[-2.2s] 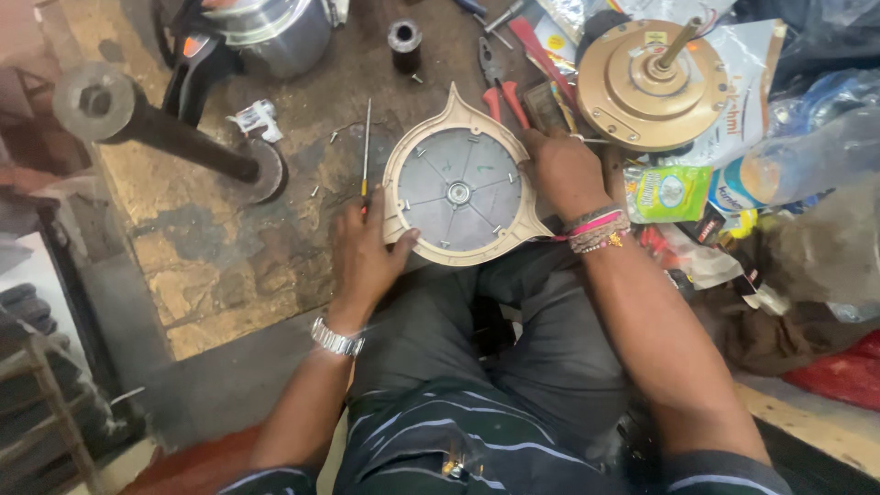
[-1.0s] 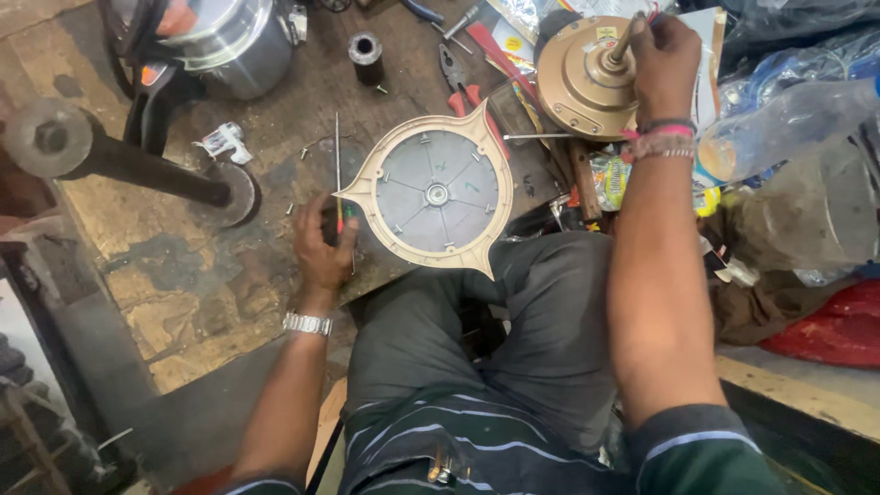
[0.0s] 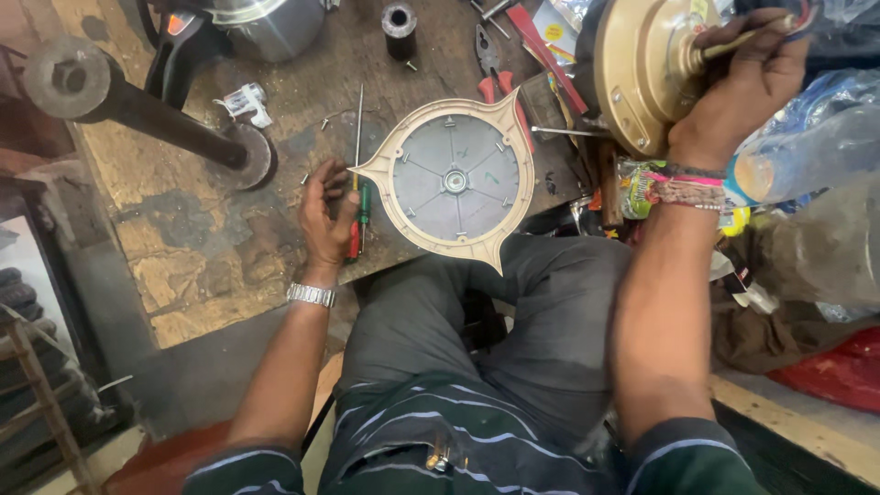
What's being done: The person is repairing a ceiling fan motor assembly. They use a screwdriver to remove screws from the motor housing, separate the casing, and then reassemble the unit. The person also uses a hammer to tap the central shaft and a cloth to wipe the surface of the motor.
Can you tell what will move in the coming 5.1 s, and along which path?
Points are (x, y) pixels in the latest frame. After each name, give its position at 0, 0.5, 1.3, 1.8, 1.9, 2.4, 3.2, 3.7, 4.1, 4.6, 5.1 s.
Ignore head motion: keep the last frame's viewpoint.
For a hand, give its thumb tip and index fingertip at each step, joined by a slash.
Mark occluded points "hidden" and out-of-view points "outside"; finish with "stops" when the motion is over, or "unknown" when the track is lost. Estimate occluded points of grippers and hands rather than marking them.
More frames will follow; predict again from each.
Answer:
gold fan motor housing with shaft: (657, 69) (680, 59) (535, 125) (470, 163) (470, 166) (456, 169) (446, 150) (440, 148) stops
beige three-pointed fan cover: (455, 180) (455, 180) (455, 180) (455, 180) (455, 180) (456, 180) (454, 164) stops
left hand: (355, 194)/(332, 160) (355, 189)/(329, 158) (367, 208)/(339, 154) (362, 205)/(339, 177) (388, 212)/(362, 193) (403, 201)/(401, 186) (400, 201)/(404, 197) stops
right hand: (782, 28)/(749, 29) (763, 78)/(728, 42) (605, 74)/(581, 82) (493, 139)/(482, 145) (496, 144)/(487, 149) (476, 158)/(472, 152) (468, 149)/(466, 153) (456, 150)/(454, 152) (458, 148)/(460, 154) (461, 135)/(460, 160) (462, 131)/(461, 160)

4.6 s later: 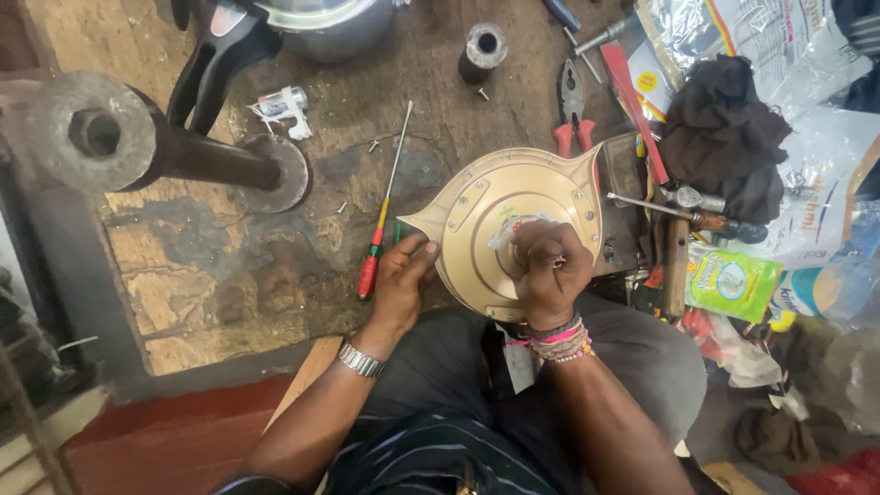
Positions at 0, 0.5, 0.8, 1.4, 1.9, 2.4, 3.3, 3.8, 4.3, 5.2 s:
gold fan motor housing with shaft: (521, 238) (520, 233) (518, 233) (518, 230) (514, 230) (514, 230) (529, 259) (515, 255) (506, 243) (499, 244)
beige three-pointed fan cover: (513, 230) (512, 231) (514, 234) (516, 235) (516, 235) (517, 236) (520, 245) (510, 249) (506, 255) (496, 255)
left hand: (432, 248)/(439, 240) (433, 251)/(440, 240) (433, 251)/(439, 240) (438, 252)/(445, 243) (439, 253)/(445, 241) (440, 256)/(447, 241) (433, 248)/(433, 232) (421, 237)/(423, 225) (420, 233)/(423, 220) (440, 241)/(437, 211)
right hand: (548, 235)/(530, 248) (551, 232)/(532, 247) (550, 234)/(534, 250) (546, 241)/(537, 259) (547, 240)/(537, 258) (552, 239)/(538, 259) (546, 229)/(548, 248) (499, 236)/(523, 189) (498, 228)/(523, 184) (487, 231)/(514, 183)

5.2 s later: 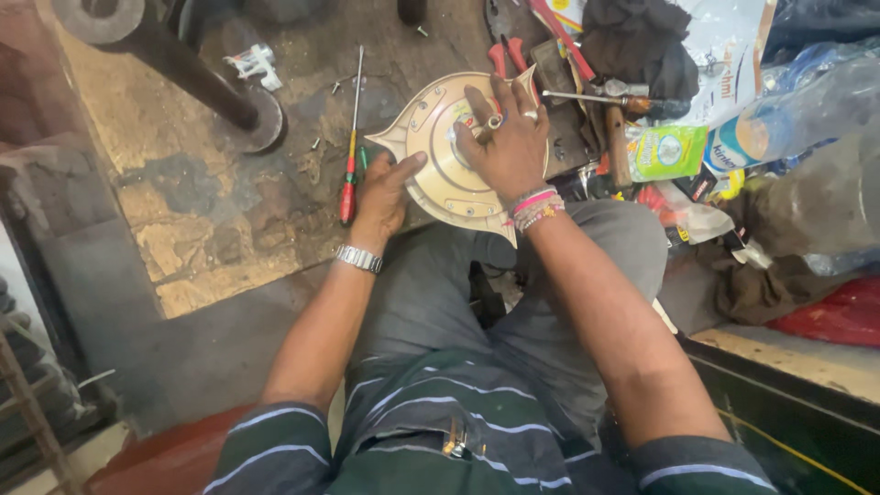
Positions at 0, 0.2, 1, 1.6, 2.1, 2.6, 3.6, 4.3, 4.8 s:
gold fan motor housing with shaft: (470, 150) (470, 147) (475, 146) (483, 141) (489, 135) (485, 142) (478, 137) (486, 139) (488, 140)
beige three-pointed fan cover: (467, 151) (469, 149) (473, 147) (480, 143) (486, 134) (482, 144) (476, 139) (483, 141) (486, 142)
left hand: (421, 158)/(415, 141) (420, 156)/(413, 146) (417, 151)/(416, 140) (428, 150)/(415, 144) (428, 145)/(419, 123) (423, 141)/(417, 127) (394, 140)/(405, 136) (407, 138)/(419, 145) (416, 141)/(423, 144)
right hand: (456, 135)/(469, 91) (493, 152)/(507, 79) (521, 121)/(527, 116) (530, 118)/(527, 108) (548, 122)/(548, 106) (540, 124)/(538, 115) (558, 136)/(549, 135) (558, 145)/(553, 142) (560, 146)/(552, 144)

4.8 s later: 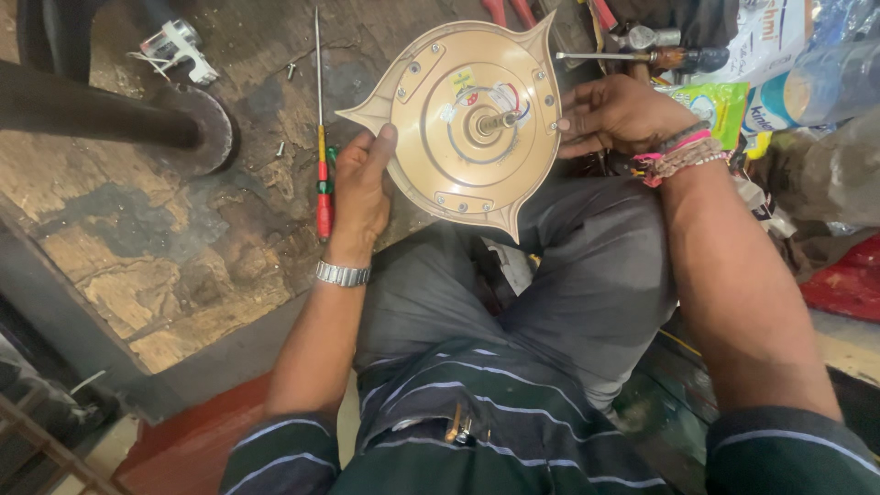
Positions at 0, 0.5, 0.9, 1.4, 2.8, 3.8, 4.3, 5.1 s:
left hand: (387, 133)/(397, 133) (387, 168)/(394, 170) (386, 170)/(389, 162) (491, 176)/(460, 69) (502, 167)/(471, 74) stops
right hand: (560, 123)/(550, 118) (547, 100)/(534, 89) (550, 100)/(538, 86) (547, 133)/(531, 115) (545, 132)/(524, 109) (544, 133)/(526, 112) (544, 135)/(524, 112) (585, 109)/(574, 87)

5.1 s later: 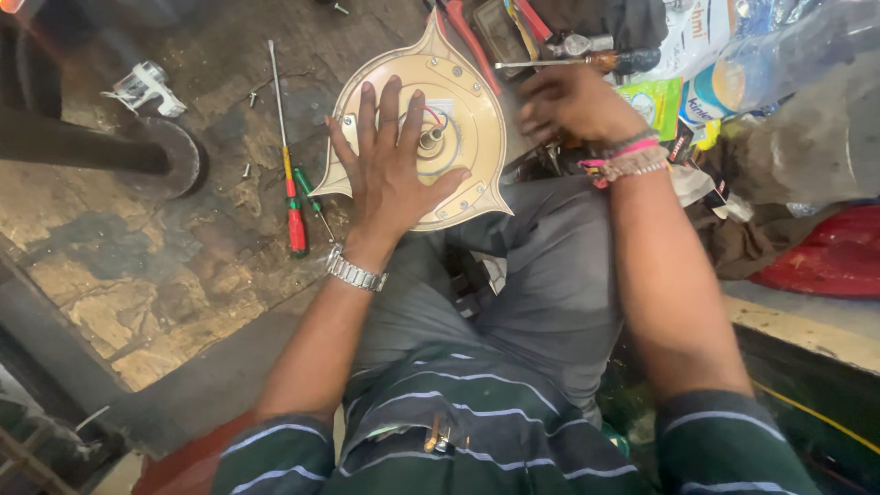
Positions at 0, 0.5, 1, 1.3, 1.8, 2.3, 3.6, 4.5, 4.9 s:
left hand: (464, 176)/(419, 96) (465, 178)/(419, 95) (465, 175)/(420, 94) (463, 178)/(424, 94) (464, 181)/(425, 95) (469, 177)/(423, 93) (433, 196)/(379, 97) stops
right hand: (536, 116)/(525, 97) (581, 48)/(582, 38) (500, 134)/(516, 103) (500, 138)/(506, 102) (498, 136)/(495, 95) (498, 133)/(494, 95) (499, 139)/(499, 93) (495, 134)/(496, 90) (497, 142)/(497, 95)

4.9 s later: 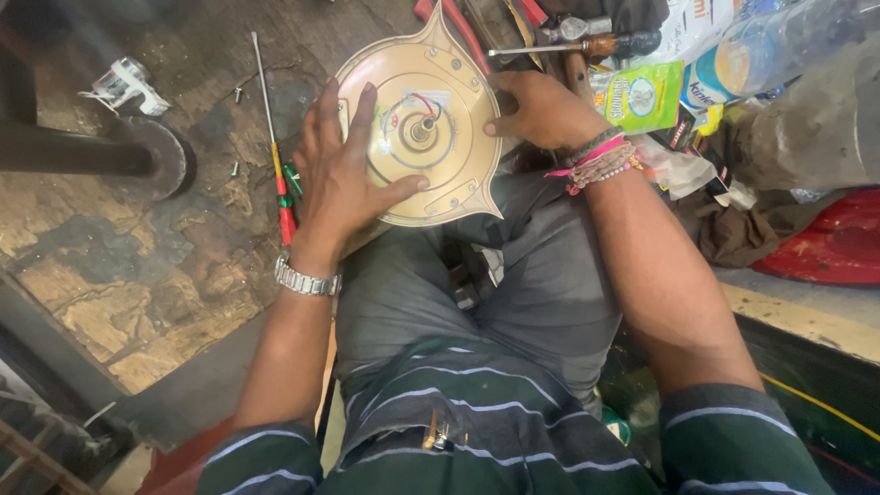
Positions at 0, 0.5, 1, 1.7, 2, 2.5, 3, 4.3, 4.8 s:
left hand: (425, 190)/(368, 89) (426, 193)/(372, 90) (422, 194)/(370, 91) (425, 189)/(364, 96) (425, 187)/(365, 89) (415, 175)/(371, 94) (411, 175)/(366, 93) (416, 176)/(365, 94) (418, 181)/(372, 94)
right hand: (490, 131)/(489, 82) (490, 136)/(487, 85) (487, 135)/(479, 83) (279, 175)/(273, 165) (256, 177)/(255, 169) (231, 121)/(243, 122) (266, 192)/(270, 187) (260, 171)/(263, 170) (296, 191)/(292, 176)

